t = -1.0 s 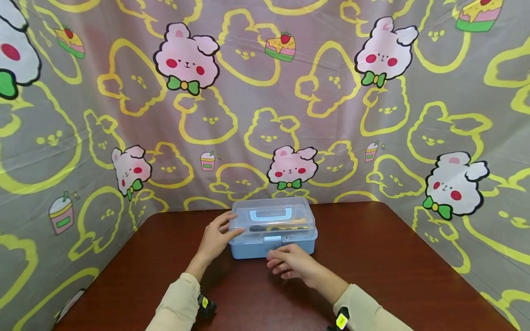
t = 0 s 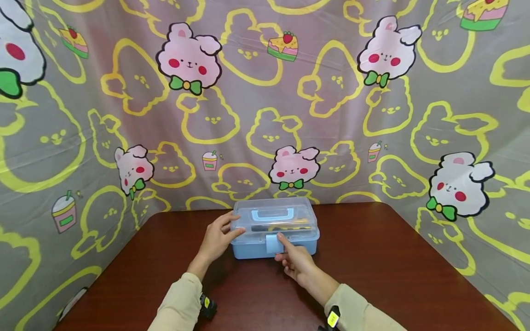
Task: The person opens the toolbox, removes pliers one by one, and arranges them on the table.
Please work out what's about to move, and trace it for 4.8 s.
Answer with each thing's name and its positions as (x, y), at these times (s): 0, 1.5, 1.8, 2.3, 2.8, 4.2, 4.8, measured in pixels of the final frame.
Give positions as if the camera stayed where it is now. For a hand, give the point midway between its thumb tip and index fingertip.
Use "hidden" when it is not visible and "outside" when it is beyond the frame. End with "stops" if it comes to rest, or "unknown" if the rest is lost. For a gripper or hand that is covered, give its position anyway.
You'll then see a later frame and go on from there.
left hand: (241, 224) (242, 223) (241, 223) (234, 217) (234, 237) (234, 218) (231, 213)
right hand: (277, 244) (278, 254) (282, 254) (303, 240) (312, 237) (311, 218) (311, 215)

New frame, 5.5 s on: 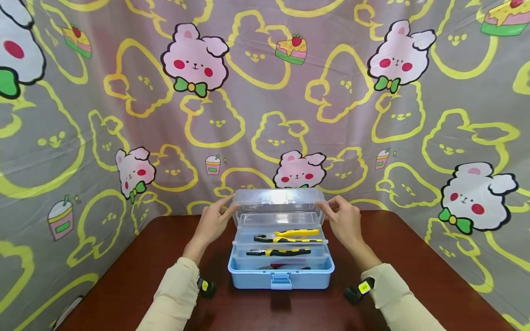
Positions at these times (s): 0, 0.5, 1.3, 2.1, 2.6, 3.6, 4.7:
yellow and black pliers with dark jaws: (285, 237) (285, 237) (285, 237) (285, 237) (285, 237) (285, 237) (279, 202)
left hand: (237, 201) (237, 188) (240, 199) (246, 208) (233, 210) (246, 250) (245, 251)
right hand: (321, 207) (318, 191) (309, 196) (306, 204) (313, 196) (287, 209) (289, 207)

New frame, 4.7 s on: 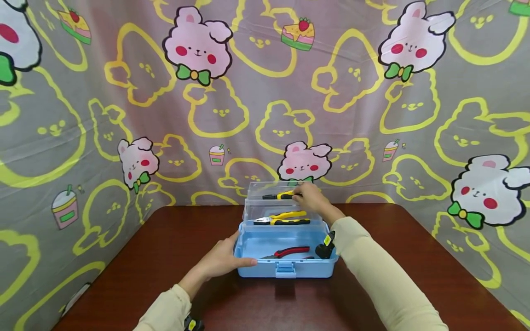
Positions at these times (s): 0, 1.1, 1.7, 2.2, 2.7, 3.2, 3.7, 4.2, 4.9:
yellow and black pliers with dark jaws: (284, 196) (323, 188) (358, 195) (372, 213) (373, 224) stops
right hand: (293, 200) (335, 194) (370, 203) (385, 220) (387, 232) (387, 233) (375, 221) (354, 211) (323, 207)

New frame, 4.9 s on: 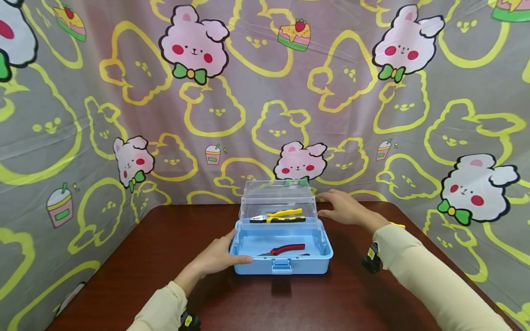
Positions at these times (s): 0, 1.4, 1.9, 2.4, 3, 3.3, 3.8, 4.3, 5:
yellow and black pliers with silver jaws: (277, 217) (277, 217) (275, 217) (276, 215) (280, 203) (289, 203) (307, 206) (336, 209) (364, 225)
right hand: (318, 205) (284, 213) (284, 217) (285, 216) (291, 205) (299, 204) (319, 207) (346, 212) (375, 229)

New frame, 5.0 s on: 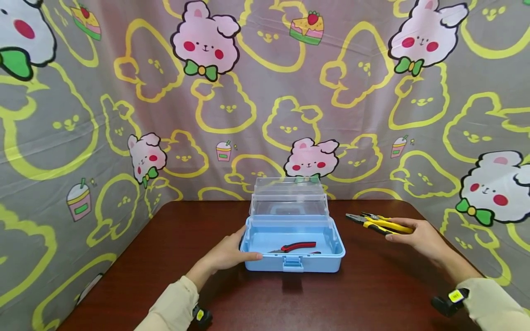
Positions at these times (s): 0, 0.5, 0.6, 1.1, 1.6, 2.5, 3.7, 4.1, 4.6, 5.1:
yellow and black pliers with silver jaws: (378, 225) (386, 234) (387, 235) (386, 239) (387, 239) (394, 244) stops
right hand: (389, 229) (397, 237) (399, 238) (398, 244) (398, 245) (368, 229) (314, 235) (301, 242) (297, 248) (298, 250)

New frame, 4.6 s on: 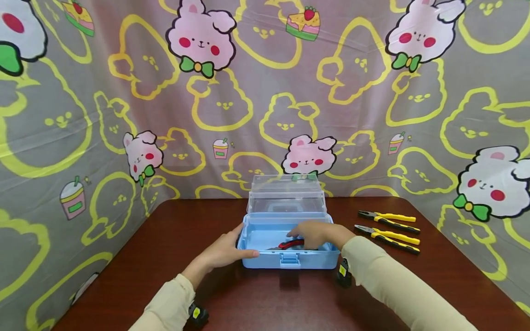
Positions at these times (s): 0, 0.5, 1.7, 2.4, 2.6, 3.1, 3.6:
red and black pliers: (290, 246) (290, 245) (283, 232) (313, 223) (327, 223) (358, 223) (383, 237)
right hand: (295, 246) (296, 248) (291, 234) (320, 225) (335, 223) (366, 227) (390, 241)

